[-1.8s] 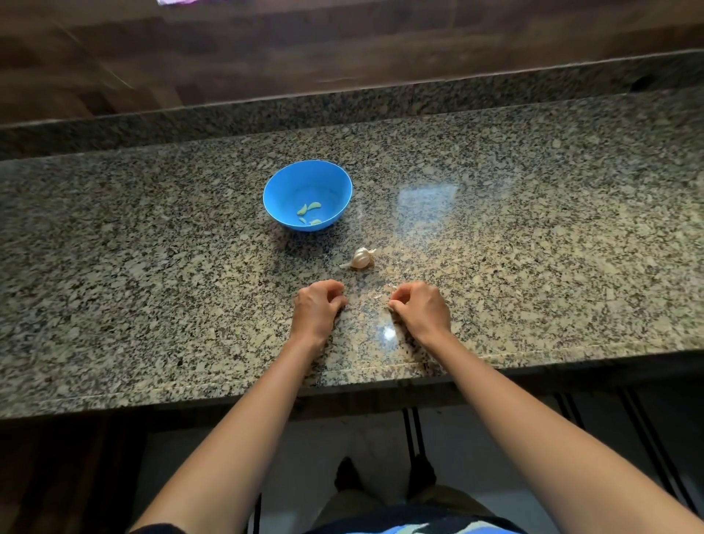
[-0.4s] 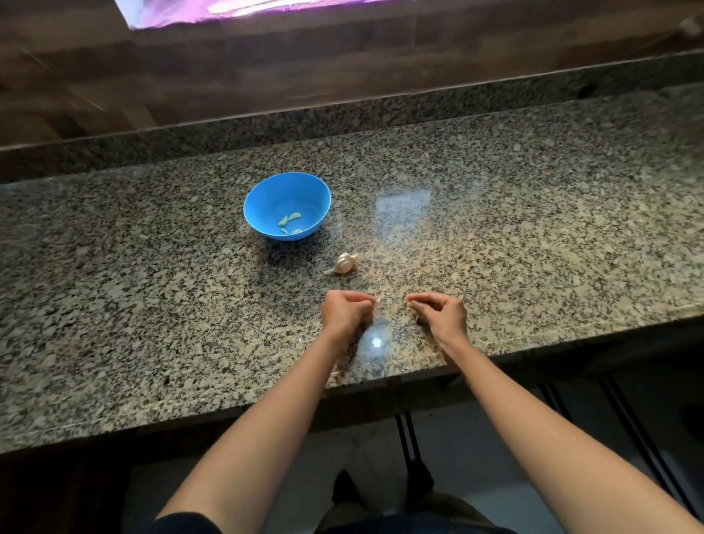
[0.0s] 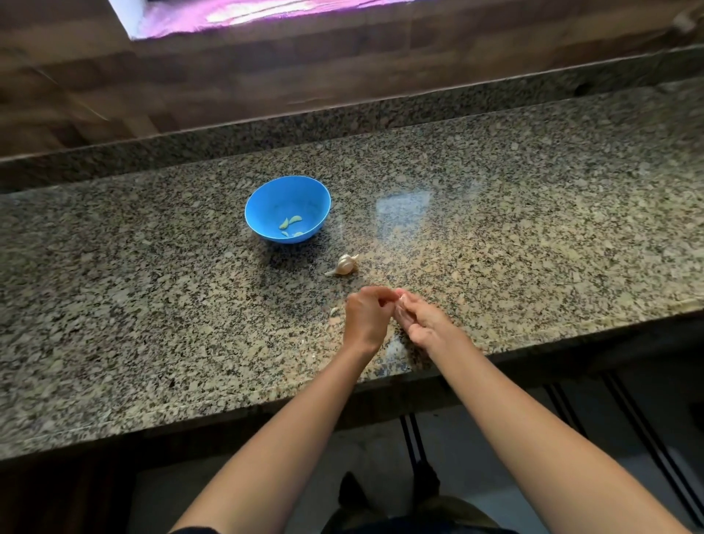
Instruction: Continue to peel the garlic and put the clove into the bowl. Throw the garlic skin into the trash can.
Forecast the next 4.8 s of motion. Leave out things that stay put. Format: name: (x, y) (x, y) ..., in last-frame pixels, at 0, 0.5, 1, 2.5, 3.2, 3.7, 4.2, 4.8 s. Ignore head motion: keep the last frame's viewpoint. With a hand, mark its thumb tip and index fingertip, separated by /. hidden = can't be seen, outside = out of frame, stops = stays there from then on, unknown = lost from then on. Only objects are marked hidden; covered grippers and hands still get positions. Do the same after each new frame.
bits of garlic skin: (398, 302) (391, 309) (433, 311) outside outside hidden hidden hidden
left hand: (394, 299)/(396, 293) (387, 297)/(391, 292) (401, 301)/(383, 270) outside outside outside outside outside
right hand: (398, 300)/(392, 291) (389, 301)/(383, 296) (428, 301)/(426, 296) outside outside outside outside outside

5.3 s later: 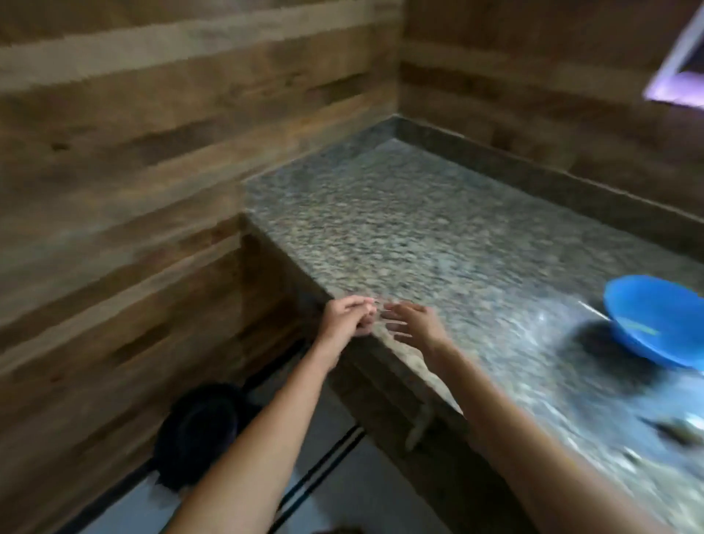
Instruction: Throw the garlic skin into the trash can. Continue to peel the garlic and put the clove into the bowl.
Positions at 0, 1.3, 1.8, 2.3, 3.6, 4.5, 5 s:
garlic bulb: (684, 431) outside outside outside outside outside (703, 455)
left hand: (369, 310)/(375, 304) outside outside outside outside/(691, 460) outside/(700, 446) (695, 455)/(687, 443)
right hand: (393, 304)/(383, 306) outside outside outside (691, 458)/(686, 453) (695, 456)/(696, 441) (686, 455)/(689, 441)

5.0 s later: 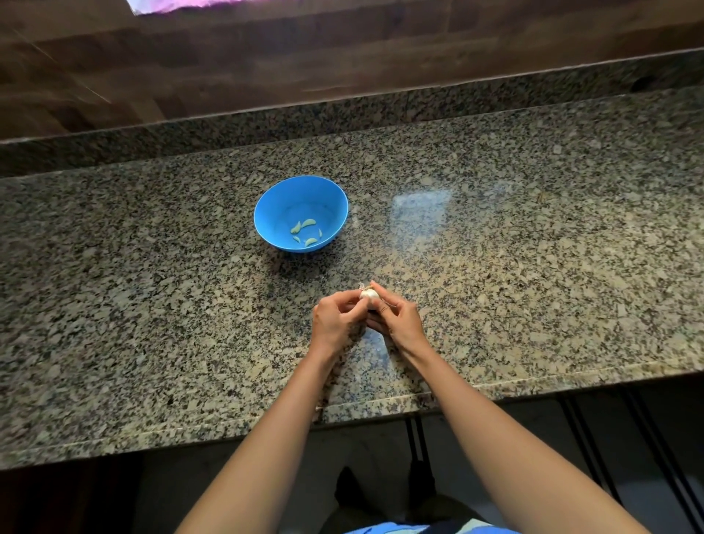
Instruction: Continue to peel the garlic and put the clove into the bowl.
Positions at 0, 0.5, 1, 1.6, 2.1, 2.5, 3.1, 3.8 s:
garlic bulb: (370, 296) (367, 301) (388, 281) (388, 289) stops
garlic clove: hidden hidden (341, 299) (356, 333) (356, 333) (357, 333) (354, 322) (344, 326)
left hand: (368, 300)/(365, 292) (355, 298)/(358, 296) (350, 303)/(345, 303) (349, 316)/(333, 302) (351, 326)/(349, 327) (355, 329)/(349, 329) (352, 327)/(360, 328) (340, 325)/(345, 332)
right hand: (367, 302)/(368, 286) (362, 307)/(363, 287) (387, 285)/(392, 269) (368, 310)/(368, 322) (368, 310)/(367, 320) (370, 311)/(368, 317) (359, 332)/(351, 316) (350, 329)/(346, 331)

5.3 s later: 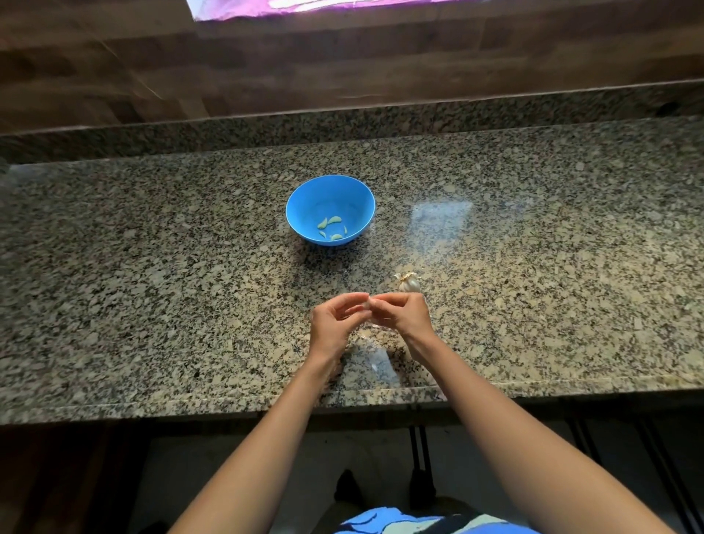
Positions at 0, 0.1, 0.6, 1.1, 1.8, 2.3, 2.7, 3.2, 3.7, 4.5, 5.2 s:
left hand: (372, 314)/(368, 297) (372, 310)/(369, 293) (369, 310)/(370, 295) (372, 318)/(372, 302) (363, 317)/(362, 308) (361, 305)/(358, 297) (360, 307)/(358, 301) (367, 310)/(369, 310) (365, 305)/(363, 311) (363, 308)/(364, 323) (357, 311)/(356, 317)
right hand: (369, 304)/(368, 303) (369, 305)/(368, 303) (370, 306)/(366, 305) (371, 310)/(367, 313) (371, 307)/(370, 304) (369, 295)/(371, 296) (367, 302)/(367, 306) (371, 313)/(362, 298) (371, 311)/(366, 314) (365, 309)/(359, 320) (363, 307)/(366, 321)

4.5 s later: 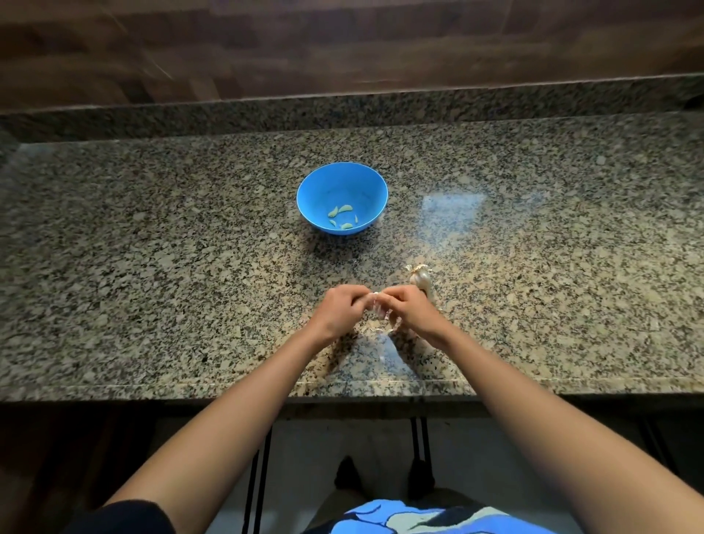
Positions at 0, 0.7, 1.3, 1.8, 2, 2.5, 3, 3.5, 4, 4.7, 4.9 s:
left hand: (372, 299)/(373, 314) (366, 301)/(365, 308) (382, 305)/(382, 298) (383, 301)/(382, 293) (379, 302)/(376, 289) (374, 301)/(372, 291) (377, 300)/(373, 288) (384, 312)/(383, 296) (373, 311)/(373, 303) (370, 294)/(377, 272) (401, 325)/(400, 295)
right hand: (375, 300)/(368, 311) (373, 298)/(375, 312) (385, 301)/(376, 315) (381, 296)/(379, 310) (394, 292)/(387, 296) (377, 300)/(376, 296) (378, 302)/(377, 295) (384, 302)/(377, 309) (377, 301)/(374, 305) (400, 305)/(388, 284) (412, 297)/(406, 286)

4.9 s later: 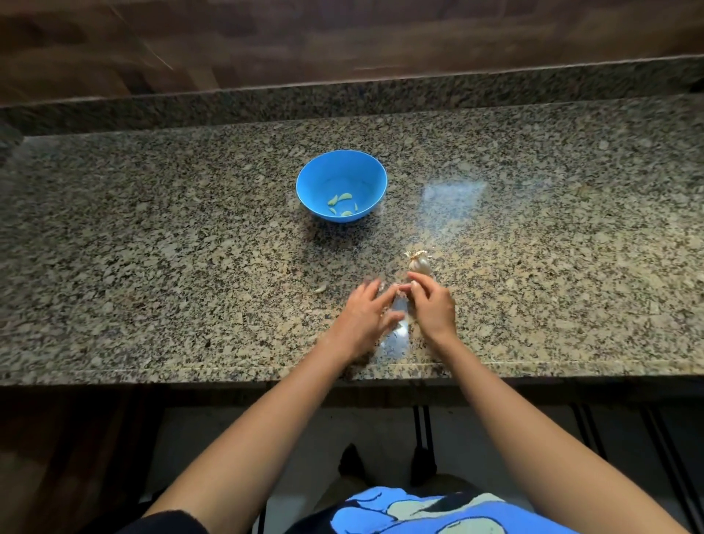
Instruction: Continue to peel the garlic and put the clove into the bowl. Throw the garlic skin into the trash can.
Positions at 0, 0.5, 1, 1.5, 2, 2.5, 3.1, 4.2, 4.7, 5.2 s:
garlic bulb: (419, 264) (419, 264) (419, 264) (419, 264) (420, 236) (422, 241) (422, 241) (422, 241) (422, 241) hidden
bits of garlic skin: (389, 312) (388, 309) (400, 307) (451, 309) (463, 299) (473, 311) (446, 313) (415, 324) (375, 320) (18, 530)
left hand: (401, 311)/(400, 281) (378, 296)/(379, 288) (394, 294)/(396, 268) (408, 276)/(431, 235) (427, 240)/(420, 216) (443, 287)/(428, 257) (377, 314)/(380, 283) (356, 337)/(360, 334) (340, 311)/(342, 308) outside
right hand: (411, 283)/(406, 272) (395, 300)/(384, 307) (396, 303)/(394, 302) (447, 307)/(445, 306) (456, 299)/(452, 298) (466, 306)/(463, 306) (444, 309)/(441, 306) (417, 313)/(416, 312) (379, 309)/(376, 309) (68, 494)/(58, 501)

